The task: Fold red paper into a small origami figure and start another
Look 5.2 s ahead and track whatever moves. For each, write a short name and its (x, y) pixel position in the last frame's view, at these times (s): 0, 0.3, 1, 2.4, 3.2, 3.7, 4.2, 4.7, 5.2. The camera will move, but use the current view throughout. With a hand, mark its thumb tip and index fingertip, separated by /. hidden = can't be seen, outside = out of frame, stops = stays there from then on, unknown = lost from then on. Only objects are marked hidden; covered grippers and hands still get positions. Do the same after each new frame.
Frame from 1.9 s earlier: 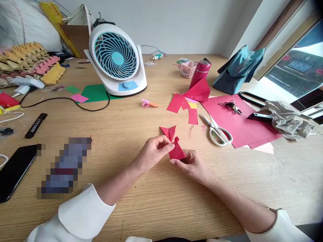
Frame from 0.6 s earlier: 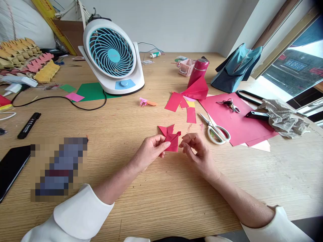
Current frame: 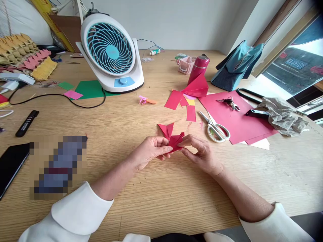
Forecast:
small red origami paper: (175, 143) (175, 141) (175, 141) (180, 142) (173, 149) (171, 149) (170, 147) (169, 145) (169, 144)
left hand: (176, 148)/(172, 149) (176, 151)/(174, 152) (177, 152)/(172, 157) (181, 152)/(175, 157) (177, 147)/(170, 151) (177, 145)/(171, 150) (175, 142)/(168, 147) stops
right hand: (181, 149)/(178, 149) (180, 146)/(181, 148) (179, 143)/(182, 146) (176, 146)/(177, 151) (171, 152)/(176, 160) (171, 152)/(177, 161) (169, 153)/(176, 160) stops

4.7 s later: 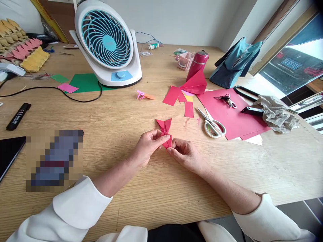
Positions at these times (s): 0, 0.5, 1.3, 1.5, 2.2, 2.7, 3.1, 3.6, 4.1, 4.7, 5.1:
small red origami paper: (167, 140) (167, 138) (166, 138) (167, 138) (168, 137) (168, 143) (169, 142) (171, 140) (174, 140) (172, 140) (167, 143)
left hand: (172, 136)/(165, 140) (173, 136)/(165, 143) (172, 135)/(167, 140) (172, 135)/(167, 140) (175, 140)/(171, 141) (176, 142)/(167, 147) (177, 142)/(168, 145) (176, 143)/(166, 149) (173, 138)/(165, 144) (172, 137)/(164, 144) (175, 142)/(165, 146)

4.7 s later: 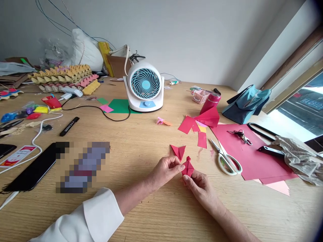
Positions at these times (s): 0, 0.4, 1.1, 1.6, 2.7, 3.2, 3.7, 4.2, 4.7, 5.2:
left hand: (188, 165)/(179, 170) (190, 171)/(180, 173) (189, 166)/(179, 171) (188, 163)/(179, 168) (188, 164)/(179, 169) (188, 170)/(180, 175) (188, 166)/(183, 173) (187, 169)/(186, 171) (184, 169)/(184, 164) (181, 173)/(192, 161)
right hand: (183, 175)/(186, 185) (179, 177)/(185, 186) (181, 178)/(189, 187) (180, 178)/(186, 185) (186, 175)/(187, 180) (187, 171)/(187, 176) (190, 167)/(189, 172) (189, 168)/(188, 170) (189, 168)/(189, 169) (191, 168)/(191, 171)

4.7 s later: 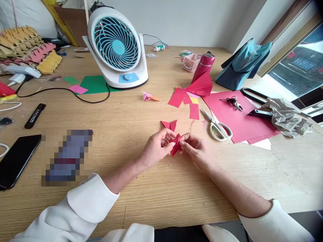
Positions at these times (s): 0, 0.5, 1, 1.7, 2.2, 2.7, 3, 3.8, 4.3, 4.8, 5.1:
small red origami paper: (176, 145) (177, 146) (180, 151) (178, 143) (176, 141) (174, 140) (173, 139) (173, 147) stops
left hand: (175, 144)/(175, 139) (173, 148)/(182, 135) (178, 147)/(183, 147) (172, 141)/(174, 145) (169, 138)/(172, 140) (168, 134)/(172, 134) (175, 135)/(173, 137) (180, 143)/(175, 130) (180, 142)/(179, 141) (177, 139)/(177, 142) (179, 140)/(178, 143)
right hand: (179, 142)/(180, 143) (181, 141)/(182, 145) (182, 141)/(181, 146) (177, 149)/(176, 138) (177, 143)/(178, 151) (175, 145)/(178, 153) (171, 151)/(177, 158) (184, 141)/(184, 143) (183, 144)/(183, 143) (181, 148)/(174, 147) (181, 148)/(178, 150)

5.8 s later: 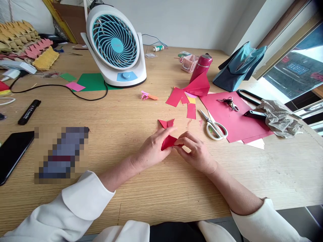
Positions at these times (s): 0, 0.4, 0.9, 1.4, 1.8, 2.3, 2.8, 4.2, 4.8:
left hand: (169, 146)/(179, 129) (171, 142)/(177, 139) (168, 140)/(174, 138) (167, 142)/(172, 140) (168, 143)/(172, 140) (168, 139)/(171, 137) (172, 140)/(173, 138) (172, 143)/(177, 141) (176, 139)/(174, 138)
right hand: (177, 146)/(174, 147) (180, 144)/(176, 144) (182, 141)/(182, 144) (179, 143)/(180, 147) (182, 142)/(178, 145) (184, 140)/(178, 138) (180, 140)/(178, 141) (180, 142)/(174, 142) (182, 141)/(177, 140)

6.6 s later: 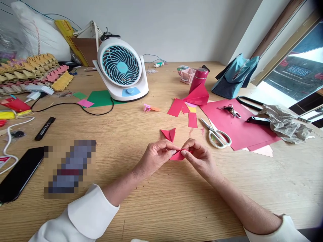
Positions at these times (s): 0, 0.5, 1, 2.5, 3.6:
left hand: (177, 151)/(180, 152) (176, 152)/(179, 151) (175, 150)/(177, 151) (180, 154)/(179, 156) (176, 149)/(174, 154)

